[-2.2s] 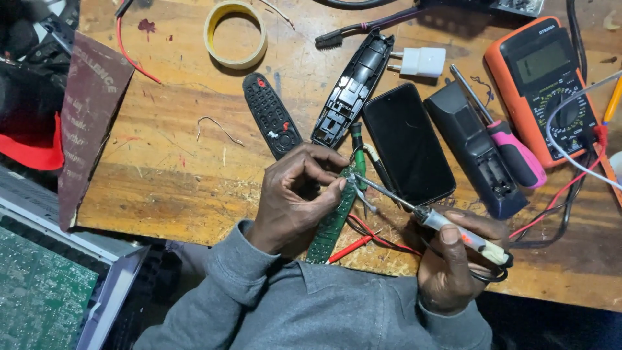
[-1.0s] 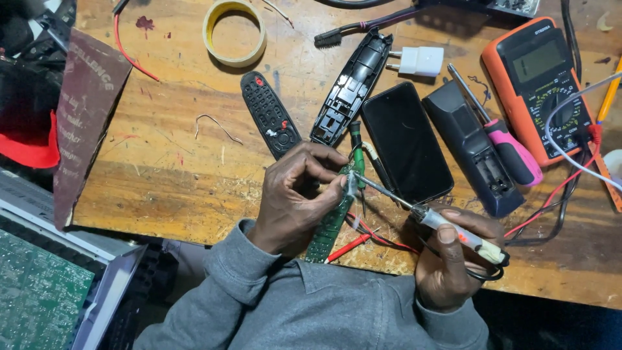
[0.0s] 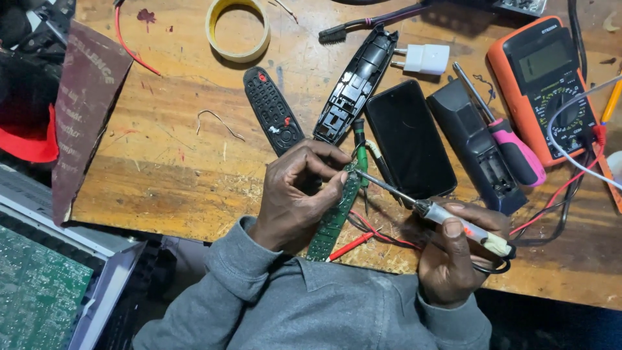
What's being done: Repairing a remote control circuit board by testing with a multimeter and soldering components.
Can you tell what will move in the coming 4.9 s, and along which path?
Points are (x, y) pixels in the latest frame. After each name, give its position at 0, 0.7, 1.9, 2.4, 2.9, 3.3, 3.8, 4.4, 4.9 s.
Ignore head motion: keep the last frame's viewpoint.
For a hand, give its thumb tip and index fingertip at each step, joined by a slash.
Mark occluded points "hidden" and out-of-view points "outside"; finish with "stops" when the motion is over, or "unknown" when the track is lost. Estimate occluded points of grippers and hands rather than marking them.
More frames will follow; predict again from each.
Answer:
green remote circuit board: (333, 215) (334, 215) (333, 215) (334, 216) (358, 208) (409, 239) (424, 281) (422, 290) (416, 290)
soldering iron: (443, 218) (444, 218) outside outside outside stops
coil of thin solder wire: hidden hidden hidden hidden hidden (317, 111) (316, 93) stops
left hand: (346, 172)/(337, 180) (347, 173)/(337, 180) (340, 174)/(330, 179) (337, 171)/(326, 175) (340, 155)/(331, 165) (338, 125)/(332, 97) (398, 217)/(409, 212) (394, 225)/(403, 222) (392, 225)/(399, 220)
right hand: (454, 223)/(462, 212) (452, 224)/(458, 211) outside outside (366, 197)/(362, 186) (420, 229)/(411, 227) (427, 278)/(411, 271) (425, 296)/(413, 282) (416, 288)/(406, 274)

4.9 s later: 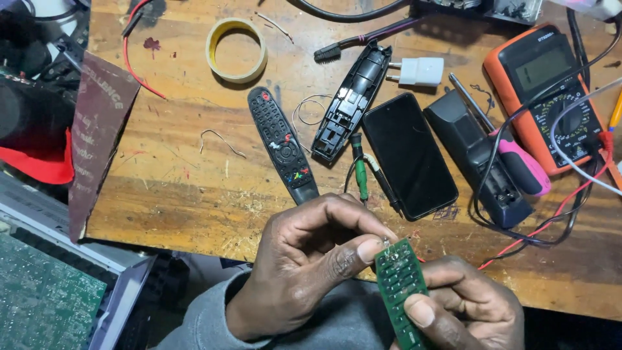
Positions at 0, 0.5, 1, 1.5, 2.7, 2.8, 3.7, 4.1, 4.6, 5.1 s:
green remote circuit board: (407, 306) (400, 270) (418, 283) (415, 277) (309, 143) (301, 140) (310, 150) (326, 148) (344, 145) (370, 154)
red multimeter probe: (350, 266) (350, 266) (350, 266) (350, 266) (350, 266) (350, 266) (350, 266) (350, 266) (415, 275) (401, 285)
black multimeter probe: (386, 187) (386, 187) (386, 187) (386, 187) (386, 187) (386, 187) (399, 238) (410, 246) (423, 257) (400, 235)
left hand: (375, 244)/(384, 238) (371, 231)/(377, 212) (381, 230)/(391, 200) (383, 215)/(391, 199) (322, 187)/(316, 169) (315, 183)/(309, 164) (310, 193)/(309, 168) (335, 196)/(327, 169) (352, 206)/(335, 159) (363, 219)/(354, 182)
right hand: (411, 303)/(402, 289) (375, 284)/(385, 239) (424, 255)/(394, 325) (422, 261)/(377, 286) (410, 243)/(412, 237) (380, 227)/(385, 225) (383, 240)/(387, 214) (355, 274)/(362, 266) (414, 269)/(418, 259) (380, 272)/(392, 263)

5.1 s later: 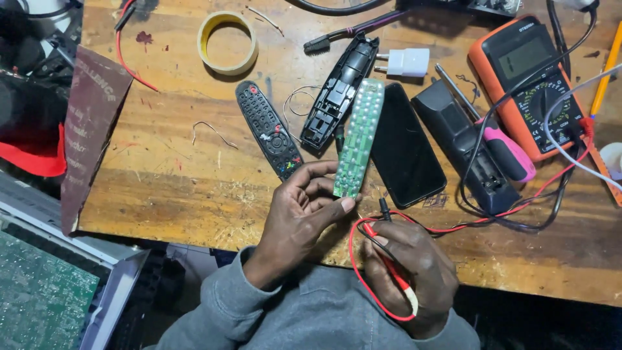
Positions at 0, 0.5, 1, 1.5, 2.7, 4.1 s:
green remote circuit board: (359, 139) (367, 139) (364, 139) (359, 142) (417, 182) (406, 180)
red multimeter probe: (387, 260) (382, 249) (381, 255) (377, 244) (399, 273) (391, 265)
black multimeter probe: (387, 214) (384, 208) (385, 209) (397, 211) (555, 161) (521, 151)
left hand: (352, 202)/(343, 168) (356, 211)/(346, 178) (356, 212)/(345, 179) (351, 208)/(341, 179) (383, 249)/(378, 204) (374, 243)/(379, 185)
right hand: (367, 250)/(379, 242) (361, 239)/(372, 233) (361, 247)/(371, 237) (374, 245)/(384, 234) (536, 149)/(527, 139) (493, 137)/(486, 132)

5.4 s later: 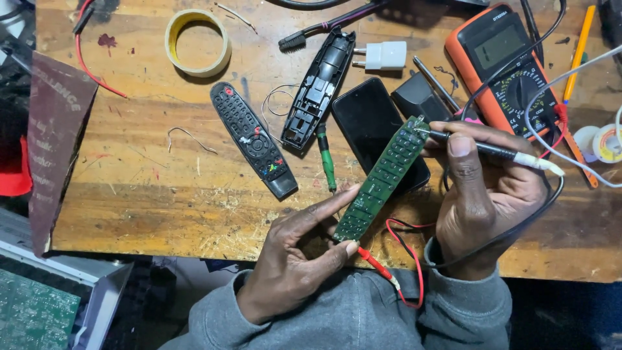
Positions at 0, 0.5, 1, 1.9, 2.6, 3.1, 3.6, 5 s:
green remote circuit board: (381, 181) (383, 182) (383, 183) (357, 148) (341, 131) (311, 132) (300, 135) (296, 139)
red multimeter probe: (375, 263) (378, 267) (380, 268) (371, 243) (355, 228) (355, 226) (351, 230) (342, 237)
black multimeter probe: (488, 149) (489, 150) (487, 150) (479, 193) (398, 220) (397, 235) (392, 239) (383, 236)
left hand: (356, 245)/(355, 186) (357, 246)/(357, 188) (359, 247)/(358, 189) (339, 220)/(329, 161) (335, 205)/(316, 151) (335, 212)/(320, 170) (333, 214)/(318, 182) (329, 212)/(314, 190)
right hand: (459, 132)/(450, 129) (460, 134)/(452, 132) (461, 135)/(452, 131) (445, 173)/(444, 153) (355, 221)/(365, 206) (352, 228)/(365, 219) (345, 230)/(359, 222) (341, 230)/(352, 221)

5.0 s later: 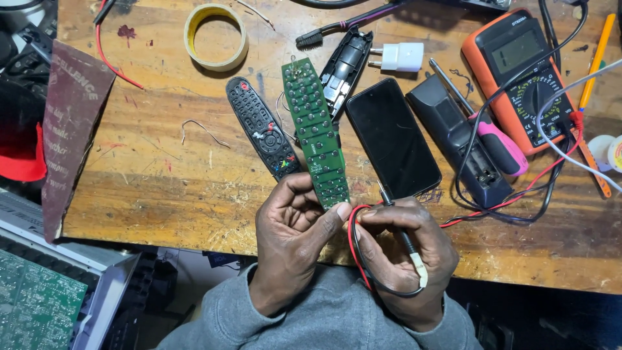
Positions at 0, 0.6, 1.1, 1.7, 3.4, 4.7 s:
green remote circuit board: (316, 134) (367, 150) (385, 160) (383, 156) (360, 134) (280, 73)
soldering iron: hidden hidden hidden hidden outside (392, 191)
red multimeter probe: (357, 233) (383, 259) (388, 263) (390, 253) (405, 175) (405, 175)
black multimeter probe: (401, 233) (496, 161) (482, 108) (472, 106) (447, 155) (447, 155)
left hand: (345, 207)/(331, 185) (367, 226)/(355, 192) (375, 231)/(367, 196) (375, 226)/(365, 192) (343, 187)/(354, 167) (294, 83)/(286, 91)
right hand: (357, 226)/(369, 218) (467, 152)/(455, 124) (456, 94)/(443, 95) (447, 93)/(439, 95) outside (387, 190)/(398, 176)

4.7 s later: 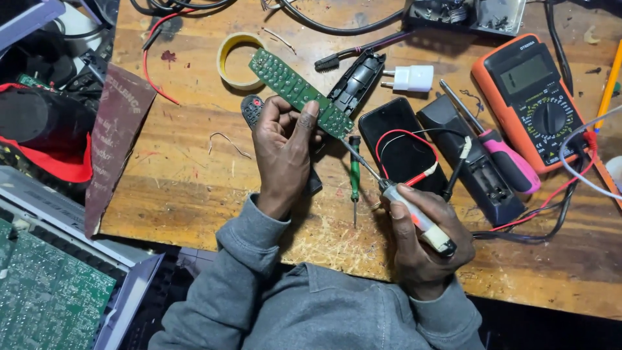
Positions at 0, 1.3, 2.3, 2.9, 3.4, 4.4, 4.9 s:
green remote circuit board: (300, 93) (300, 97) (303, 97) (303, 96) (303, 108) (315, 233) (348, 243)
soldering iron: (400, 202) (417, 199) (421, 193) (449, 198) (423, 162) (435, 178) (452, 191)
left hand: (313, 103)/(305, 110) (306, 107)/(302, 115) (309, 106)/(309, 98) (308, 105)/(310, 106) (310, 126)/(304, 136) (342, 205)/(366, 190) (352, 210)/(369, 196)
right hand: (395, 202)/(406, 189) (416, 205)/(424, 184) (418, 199)/(421, 180) (437, 222)/(454, 194) (381, 194)/(418, 157) (390, 200)/(417, 187) (454, 224)/(467, 176)

